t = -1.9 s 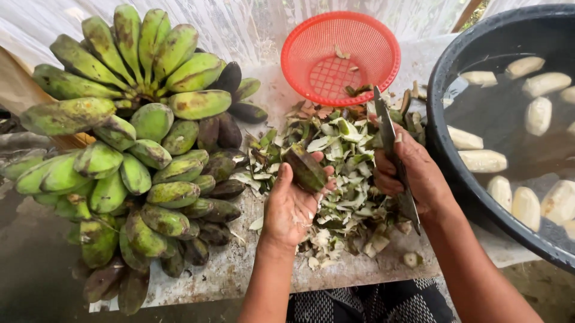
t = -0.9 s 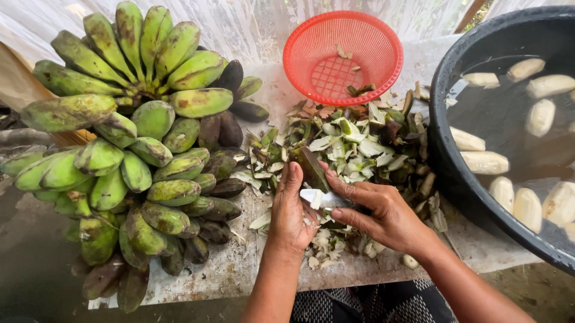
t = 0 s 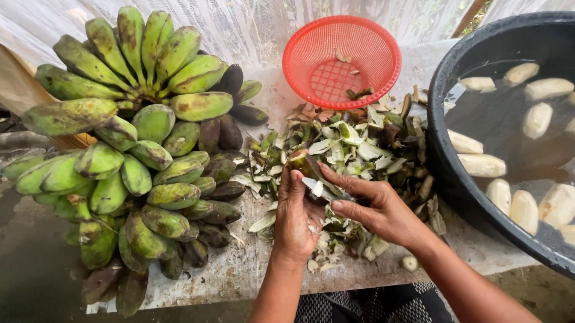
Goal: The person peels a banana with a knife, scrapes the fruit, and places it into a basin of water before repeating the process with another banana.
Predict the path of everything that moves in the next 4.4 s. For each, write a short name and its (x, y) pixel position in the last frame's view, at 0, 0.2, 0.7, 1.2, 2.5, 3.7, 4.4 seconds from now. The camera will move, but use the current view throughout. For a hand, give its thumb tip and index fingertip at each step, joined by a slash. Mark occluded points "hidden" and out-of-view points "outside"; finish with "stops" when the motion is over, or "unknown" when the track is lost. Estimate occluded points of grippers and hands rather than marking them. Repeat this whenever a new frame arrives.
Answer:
metal kitchen knife: (340, 196) (336, 193) (360, 208) (346, 192) (391, 188) (362, 206) (341, 203)
left hand: (291, 175)/(303, 154) (293, 176)/(300, 154) (289, 175)/(305, 153) (278, 166)/(291, 151) (287, 168)/(304, 150) (294, 173)/(301, 154) (286, 169)/(298, 151)
right hand: (334, 208)/(325, 172) (330, 203)/(323, 171) (360, 179)/(347, 178) (341, 199)/(350, 147) (370, 160)/(371, 123) (358, 180)/(335, 168) (329, 215)/(344, 154)

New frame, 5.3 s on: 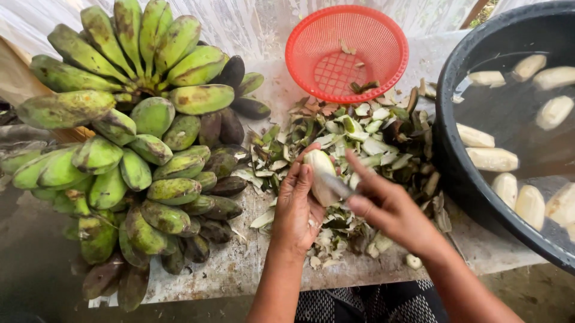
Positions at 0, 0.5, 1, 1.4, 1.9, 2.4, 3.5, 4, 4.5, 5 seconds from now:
short banana: (321, 176) (313, 177) (316, 175) (317, 178) (315, 177) (315, 175) (303, 172) (311, 178) (327, 189) (312, 176)
metal kitchen knife: (354, 196) (350, 201) (348, 208) (363, 221) (350, 200) (358, 209) (343, 198) (346, 200) (393, 179) (345, 204)
left hand: (302, 167)/(315, 146) (298, 168)/(309, 148) (300, 167)/(310, 151) (302, 172)/(306, 149) (305, 176)/(306, 152) (309, 176)/(301, 150) (285, 167)/(289, 145) (295, 169)/(300, 149) (316, 181)/(320, 153) (298, 174)/(310, 155)
right hand: (352, 199)/(354, 149) (349, 212)/(346, 168) (339, 225)/(333, 184) (362, 205)/(347, 189) (340, 212)/(331, 170) (354, 185)/(335, 170) (331, 218)/(327, 161) (341, 213)/(328, 177) (383, 150)/(366, 140) (342, 218)/(335, 156)

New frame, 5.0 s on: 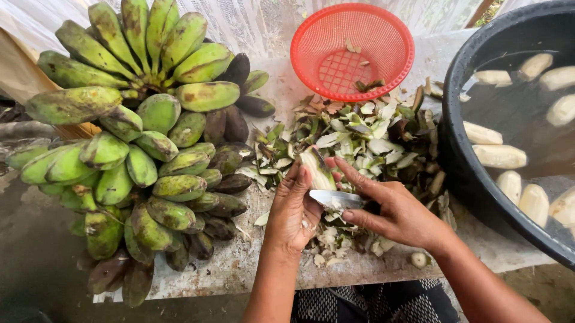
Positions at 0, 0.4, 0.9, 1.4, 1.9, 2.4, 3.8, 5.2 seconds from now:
short banana: (318, 173) (320, 180) (322, 159) (324, 145) (308, 134) (311, 138) (314, 135) (320, 137)
metal kitchen knife: (350, 202) (350, 192) (380, 191) (363, 180) (364, 151) (349, 174) (357, 183) (350, 161)
left hand: (304, 170)/(315, 152) (305, 173)/(316, 156) (312, 152)/(320, 131) (331, 154)/(321, 129) (288, 133)/(296, 111) (300, 138)/(298, 115) (301, 136)/(299, 114) (327, 150)/(317, 120)
right hand: (347, 215)/(341, 153) (346, 200)/(333, 164) (356, 159)/(353, 122) (352, 153)/(335, 135) (357, 151)/(370, 100) (336, 159)/(327, 129) (350, 144)/(339, 126) (339, 159)/(329, 123)

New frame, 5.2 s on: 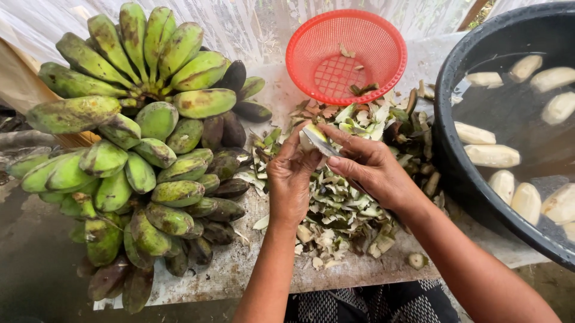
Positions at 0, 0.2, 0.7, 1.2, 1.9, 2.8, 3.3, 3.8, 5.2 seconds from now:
short banana: (313, 141) (315, 144) (294, 144) (306, 149) (303, 147) (307, 147) (315, 154) (323, 162) (316, 156)
metal kitchen knife: (342, 163) (349, 176) (376, 152) (340, 177) (341, 176) (347, 175) (352, 163) (347, 178) (364, 164)
left hand: (319, 153)/(309, 124) (324, 154)/(310, 130) (286, 154)/(281, 130) (305, 160)/(294, 132) (294, 151)/(289, 129) (290, 147)/(295, 126) (300, 152)/(304, 130) (308, 158)/(318, 136) (299, 142)/(317, 128)
right hand: (331, 161)/(321, 127) (335, 152)/(321, 130) (362, 128)/(353, 112) (326, 170)/(318, 138) (329, 183)/(325, 137) (341, 188)/(349, 128) (349, 172)/(347, 134) (341, 192)/(340, 133) (364, 158)/(350, 162)

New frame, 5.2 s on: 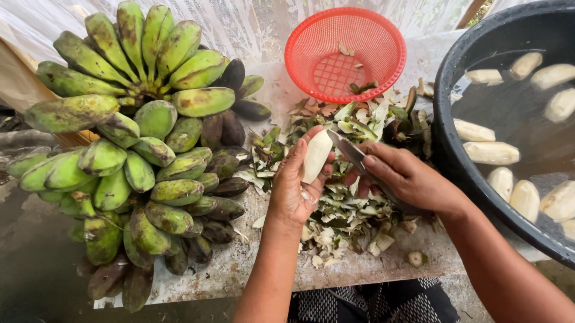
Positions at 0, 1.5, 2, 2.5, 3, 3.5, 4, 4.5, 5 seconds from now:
metal kitchen knife: (364, 163) (342, 183) (346, 156) (340, 169) (332, 183) (347, 154) (352, 150) (345, 169) (346, 164)
right hand: (364, 157)/(350, 162) (338, 183)/(346, 184) (346, 157)/(354, 169) (343, 172)/(347, 169) (337, 192)/(347, 188) (346, 158)/(350, 168) (353, 151)/(357, 164) (342, 179)/(347, 178) (347, 175)/(350, 180)

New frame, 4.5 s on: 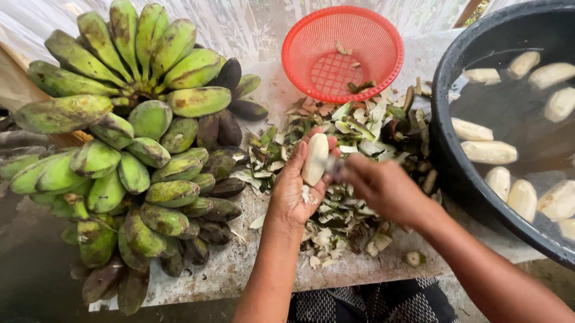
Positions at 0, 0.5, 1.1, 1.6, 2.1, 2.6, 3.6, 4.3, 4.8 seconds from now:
short banana: (315, 159) (312, 160) (311, 162) (312, 164) (304, 153) (312, 160) (316, 174) (316, 171) (308, 161)
metal kitchen knife: (341, 168) (343, 162) (333, 181) (330, 184) (364, 148) (346, 159) (343, 174) (347, 181) (380, 179)
left hand: (300, 143)/(318, 131) (292, 143)/(318, 134) (294, 144)/(316, 134) (297, 149)/(311, 145) (289, 146)/(303, 134) (304, 158)/(312, 136) (310, 168)/(313, 152) (330, 183)/(317, 162) (293, 154)/(307, 134)
right hand: (339, 178)/(344, 177) (344, 174)/(347, 179) (336, 187)/(345, 186) (336, 193)/(339, 178) (364, 155)/(373, 165) (343, 170)/(359, 174) (338, 185)/(327, 146) (349, 190)/(333, 152) (369, 153)/(357, 124)

